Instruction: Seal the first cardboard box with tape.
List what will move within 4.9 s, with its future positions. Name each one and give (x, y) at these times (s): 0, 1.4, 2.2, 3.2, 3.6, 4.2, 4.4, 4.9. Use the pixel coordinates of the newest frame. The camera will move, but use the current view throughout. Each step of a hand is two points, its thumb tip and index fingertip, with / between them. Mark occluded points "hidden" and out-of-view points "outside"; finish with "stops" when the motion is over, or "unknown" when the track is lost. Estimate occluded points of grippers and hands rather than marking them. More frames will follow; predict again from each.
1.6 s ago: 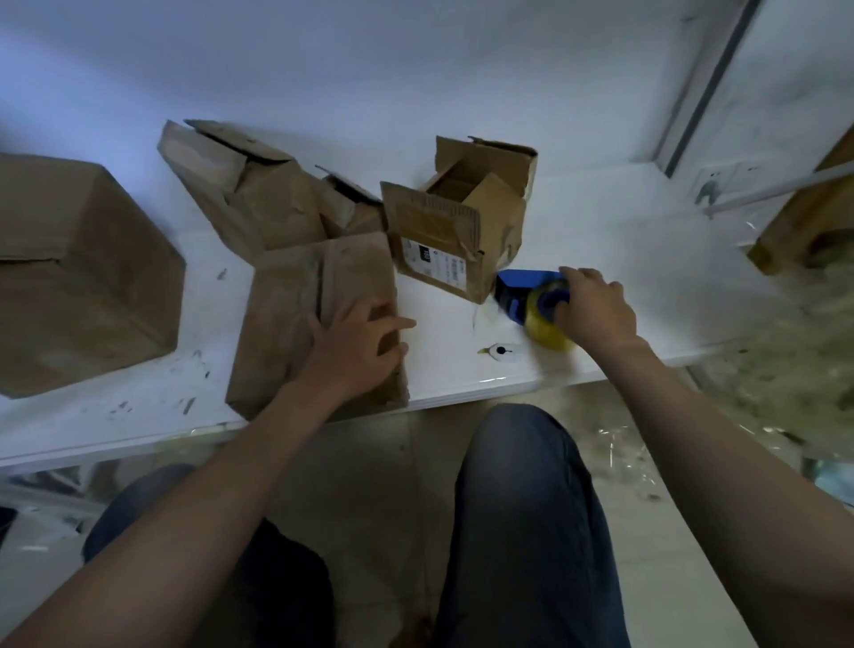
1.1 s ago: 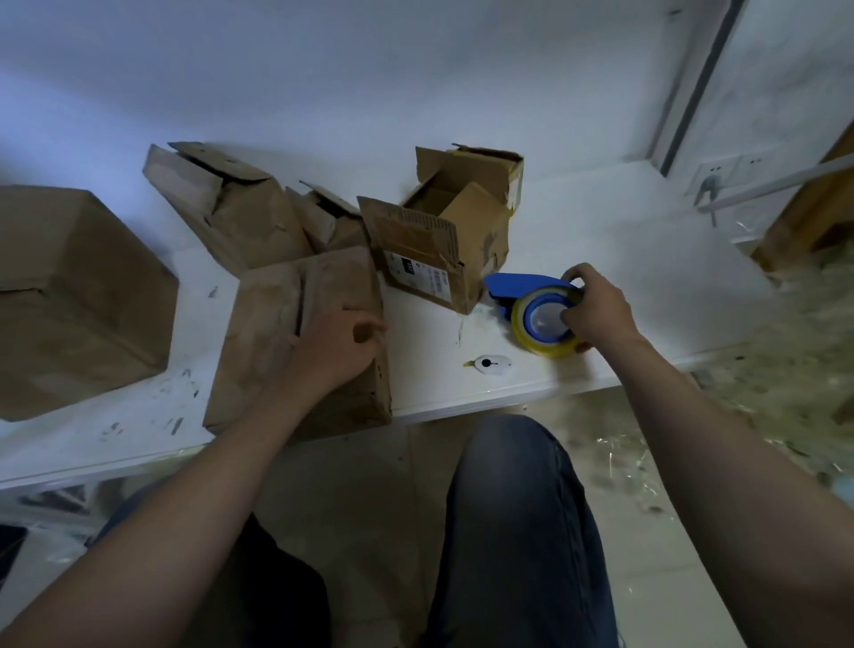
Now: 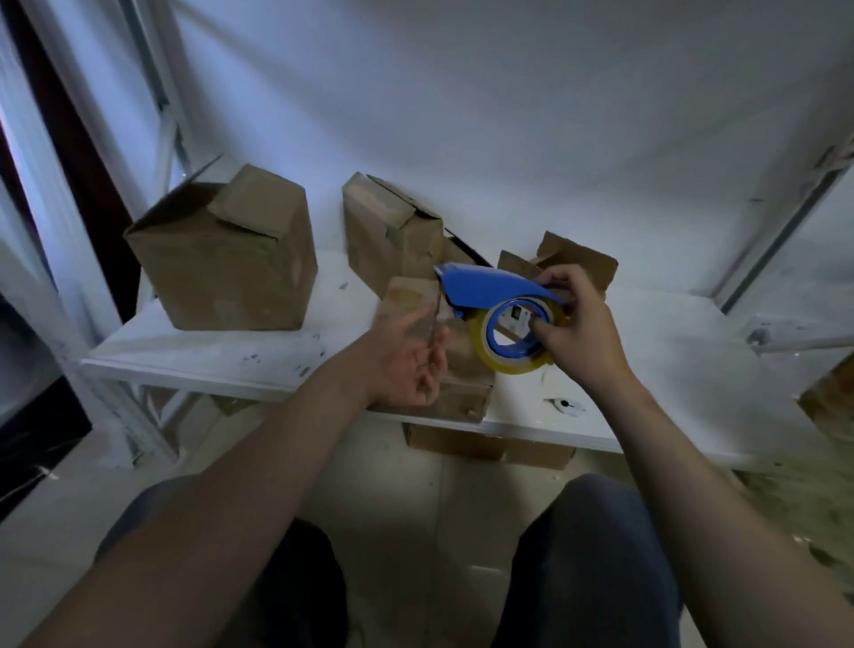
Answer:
blue tape dispenser with yellowish roll: (504, 315) (497, 357) (505, 374) stops
left hand: (438, 303)/(453, 333) (389, 341)/(387, 352) (340, 356)/(339, 364) (342, 351)/(340, 363) (355, 357)/(356, 370) (349, 367)/(340, 357) (370, 359)/(359, 335) (425, 411)/(397, 349)
right hand: (529, 322)/(537, 282) (521, 371)/(512, 321) (527, 389)/(522, 345) (526, 392)/(522, 349) (521, 390)/(519, 347) (531, 390)/(523, 344) stops

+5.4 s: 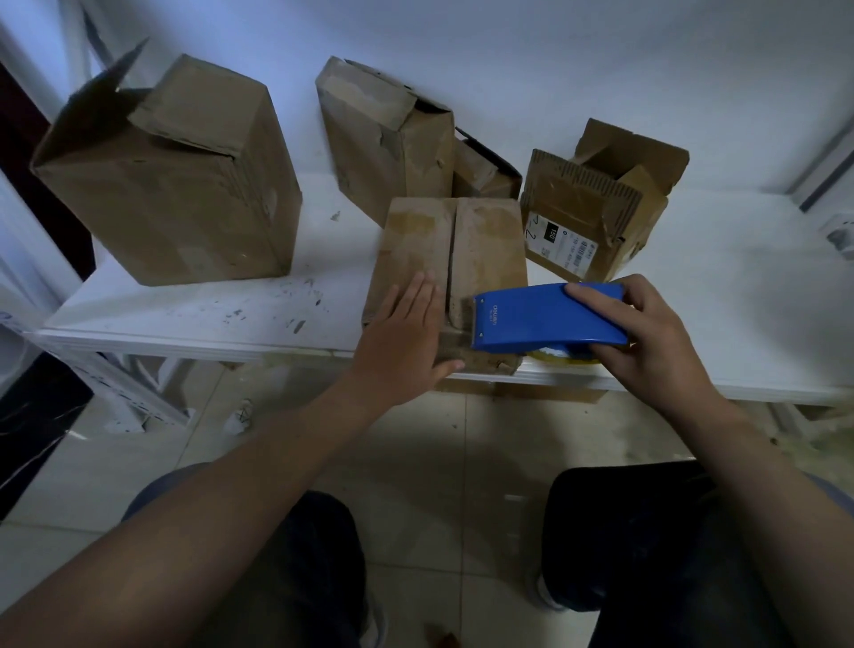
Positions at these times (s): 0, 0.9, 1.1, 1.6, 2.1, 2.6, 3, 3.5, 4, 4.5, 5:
blue tape dispenser with yellowish roll: (550, 321) (602, 331) (595, 331) (599, 326) (630, 326) (642, 331) (632, 335) (618, 349) (621, 397) (707, 309) (730, 326)
left hand: (465, 362)/(436, 283) (461, 360)/(426, 282) (468, 361)/(428, 278) (511, 372)/(497, 291) (514, 363)/(492, 291) (515, 361)/(492, 290) (518, 361)/(493, 289) (508, 368)/(493, 291) (481, 366)/(494, 294) (536, 365)/(497, 290) (548, 344)/(500, 292)
right hand: (581, 339)/(572, 280) (640, 352)/(628, 299) (632, 351)/(618, 300) (633, 345)/(627, 288) (660, 344)/(657, 290) (674, 347)/(673, 295) (666, 350)/(653, 298) (657, 332)/(619, 293) (648, 377)/(604, 354) (720, 334)/(725, 315) (728, 344)/(742, 336)

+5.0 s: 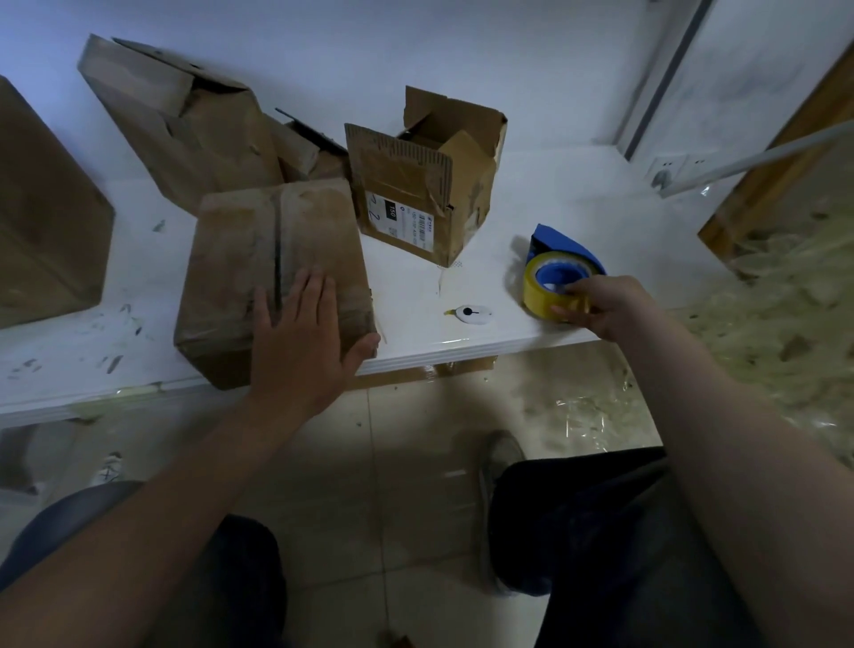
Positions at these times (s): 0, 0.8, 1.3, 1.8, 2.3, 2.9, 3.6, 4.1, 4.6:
small closed cardboard box: (276, 278) (279, 277) (279, 277) (277, 278) (272, 279) (274, 278) (275, 277) (277, 276) (234, 292)
left hand: (377, 329)/(326, 283) (269, 310)/(244, 275) (244, 291)/(226, 262) (194, 299)/(179, 267) (219, 295)/(194, 253) (275, 337)/(256, 266) (222, 313)/(162, 284) (186, 309)/(147, 300) (330, 342)/(276, 286)
right hand: (557, 294)/(571, 283) (381, 295)/(405, 253) (258, 293)/(279, 256) (330, 278)/(332, 248) (338, 260)/(344, 212) (296, 338)/(306, 275) (318, 328)/(350, 266) (329, 295)/(359, 246) (304, 245)/(309, 255)

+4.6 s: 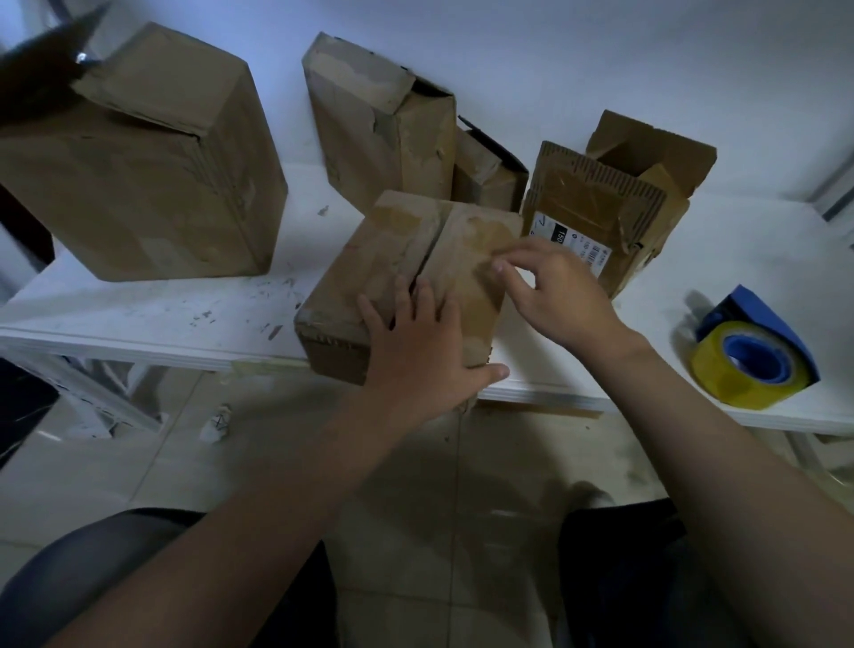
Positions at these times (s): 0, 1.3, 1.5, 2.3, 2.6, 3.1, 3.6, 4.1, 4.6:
small closed cardboard box: (411, 291) (405, 306) (406, 304) (446, 289) stops
blue tape dispenser with yellowish roll: (753, 350) (753, 350) (753, 350) (753, 350) (742, 352) (744, 351) (706, 286) (588, 277) (566, 309)
left hand: (502, 365)/(451, 294) (505, 374)/(487, 313) (522, 391)/(497, 322) (411, 340)/(449, 303) (551, 344)/(587, 316) (601, 334)/(622, 311) (641, 276)/(643, 301) (513, 289)/(517, 309) (510, 370)/(524, 395)
right hand: (497, 259)/(491, 269) (502, 286)/(501, 263) (499, 288)/(501, 252) (546, 312)/(555, 282) (740, 340)/(797, 299) (779, 375)/(804, 347) (765, 307)/(807, 275) (629, 286)/(669, 244) (617, 307)/(636, 264)

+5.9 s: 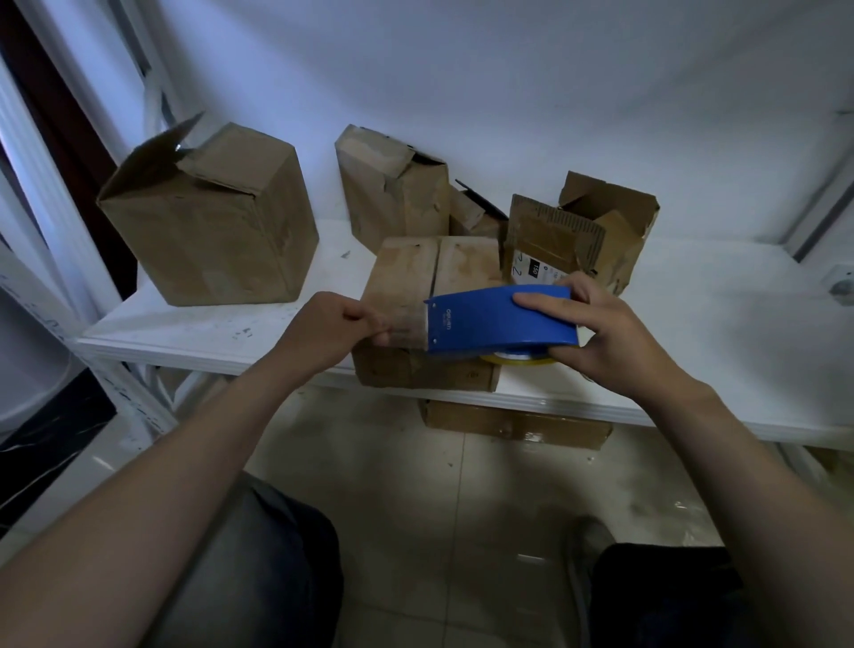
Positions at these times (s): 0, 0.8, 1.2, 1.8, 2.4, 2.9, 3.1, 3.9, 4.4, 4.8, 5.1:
blue tape dispenser with yellowish roll: (504, 323) (508, 324) (478, 322) (476, 317) (477, 320) (515, 321) (538, 329) (539, 327) (552, 329) (578, 340) (558, 344)
left hand: (386, 313)/(387, 331) (328, 315)/(337, 327) (327, 320)/(333, 335) (345, 324)/(352, 325) (418, 363)/(395, 304) (418, 376)/(391, 308) (411, 371)/(393, 306) (488, 374)/(468, 299) (487, 368)/(465, 303) (488, 370)/(465, 301) (473, 363)/(448, 306)
right hand: (541, 345)/(519, 286) (541, 345)/(532, 294) (511, 340)/(497, 299) (511, 336)/(499, 293) (509, 340)/(498, 298) (552, 347)/(535, 293) (581, 364)/(557, 301) (577, 360)/(562, 302) (588, 362)/(568, 309) (611, 364)/(592, 318) (589, 367)/(572, 324)

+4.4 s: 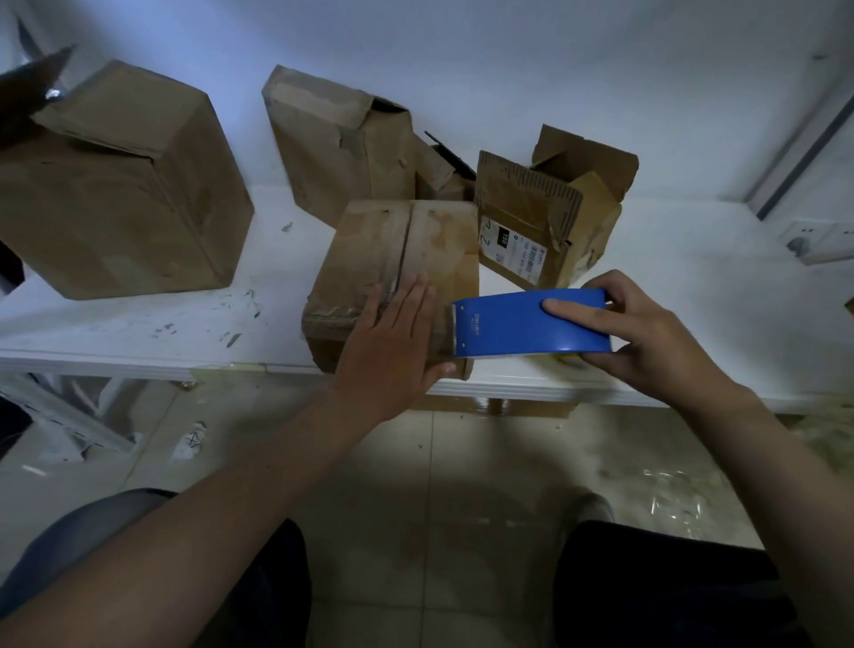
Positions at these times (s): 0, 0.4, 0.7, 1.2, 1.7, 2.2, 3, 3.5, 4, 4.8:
blue tape dispenser with yellowish roll: (531, 323) (559, 331) (537, 338) (544, 333) (587, 333) (571, 358) (569, 379) (555, 380) (560, 382) (571, 394)
left hand: (455, 362)/(427, 287) (457, 364)/(426, 285) (439, 360)/(408, 291) (462, 374)/(456, 301) (453, 378)/(453, 301) (452, 370)/(455, 300) (429, 362)/(457, 299) (435, 355)/(463, 297) (436, 353)/(466, 297) (430, 356)/(470, 301)
right hand: (569, 352)/(546, 294) (593, 353)/(572, 302) (570, 358)/(551, 310) (574, 351)/(557, 301) (619, 348)/(609, 297) (603, 348)/(566, 304) (594, 361)/(559, 325) (577, 364)/(548, 331) (582, 366)/(555, 336) (594, 377)/(564, 348)

